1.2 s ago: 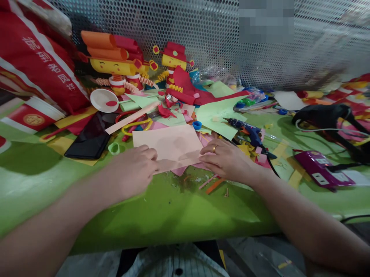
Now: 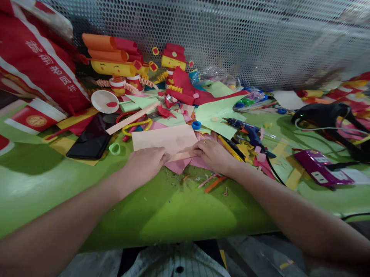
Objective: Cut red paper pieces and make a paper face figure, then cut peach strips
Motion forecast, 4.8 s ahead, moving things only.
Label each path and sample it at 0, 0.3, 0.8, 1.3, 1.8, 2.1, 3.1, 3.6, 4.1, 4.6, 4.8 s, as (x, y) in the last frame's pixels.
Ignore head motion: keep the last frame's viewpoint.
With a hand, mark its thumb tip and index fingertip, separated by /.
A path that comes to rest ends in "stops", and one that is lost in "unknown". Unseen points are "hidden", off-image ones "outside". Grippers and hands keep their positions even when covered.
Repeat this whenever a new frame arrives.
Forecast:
left hand: (166, 156)/(161, 163) (165, 156)/(163, 158) (165, 159)/(173, 157) (165, 164)/(171, 162) (162, 174)/(171, 161) (158, 174)/(168, 162) (159, 157)/(160, 161) (162, 154)/(164, 156) (164, 159)/(173, 157) (156, 170)/(165, 165) (150, 169)/(160, 164)
right hand: (194, 150)/(191, 153) (195, 149)/(192, 153) (194, 151)/(192, 152) (194, 163)/(183, 158) (196, 163)/(183, 159) (198, 158)/(187, 158) (197, 151)/(187, 150) (195, 151)/(185, 150) (194, 156)/(180, 155) (186, 168)/(179, 161) (192, 163)/(185, 159)

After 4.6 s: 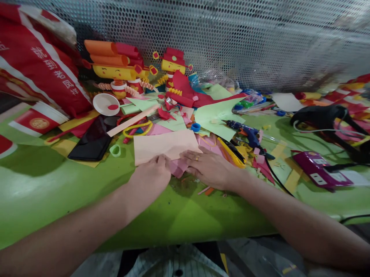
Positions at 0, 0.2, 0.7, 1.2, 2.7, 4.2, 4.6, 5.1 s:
left hand: (156, 172)/(165, 167) (150, 171)/(160, 166) (187, 176)/(183, 153) (192, 185)/(178, 161) (190, 179)/(178, 159) (167, 155)/(161, 160) (170, 154)/(161, 161) (167, 156)/(157, 162)
right hand: (185, 169)/(179, 162) (192, 165)/(185, 161) (191, 166)/(188, 164) (193, 163)/(188, 163) (189, 163)/(182, 158) (201, 159)/(191, 144) (212, 146)/(203, 141) (225, 151)/(230, 149)

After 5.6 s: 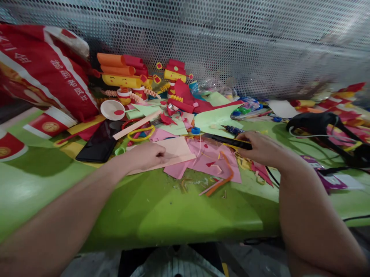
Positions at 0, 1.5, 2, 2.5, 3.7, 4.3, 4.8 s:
peach paper sheet: (164, 153) (162, 152) (152, 154) (156, 154) stops
black utility knife: (230, 142) (223, 127) (201, 144) (216, 132) (204, 154) stops
left hand: (165, 160)/(157, 165) (176, 158)/(165, 160) (195, 149)/(189, 150) (189, 187)/(215, 194) (171, 157)/(182, 157) stops
right hand: (238, 150)/(234, 143) (218, 139)/(221, 135) (200, 157)/(198, 144) (212, 140)/(211, 129) (210, 158)/(200, 152) stops

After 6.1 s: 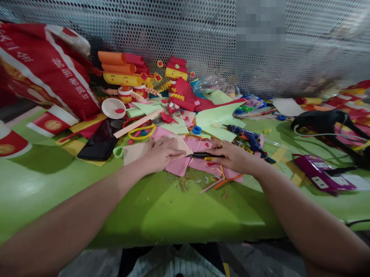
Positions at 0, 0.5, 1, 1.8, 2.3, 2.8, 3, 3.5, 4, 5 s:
left hand: (176, 154)/(185, 155) (175, 154)/(184, 154) (175, 154)/(185, 154) (177, 153)/(177, 156) (181, 154)/(176, 156) unknown

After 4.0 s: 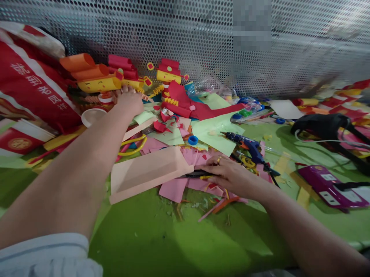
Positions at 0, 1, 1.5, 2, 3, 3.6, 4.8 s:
peach paper sheet: (149, 173) (155, 171) (156, 169) (156, 170) (156, 169) (157, 170) (162, 164)
left hand: (150, 102)/(141, 96) (162, 180)/(175, 176) (163, 181)/(177, 174) (166, 180)/(178, 173) (169, 179)/(180, 171) (170, 178)/(180, 170) (172, 175)/(184, 166)
right hand: (207, 177)/(195, 171) (207, 173)/(196, 165) (201, 171)/(192, 162) (203, 173)/(193, 164) (204, 176)/(196, 172) stops

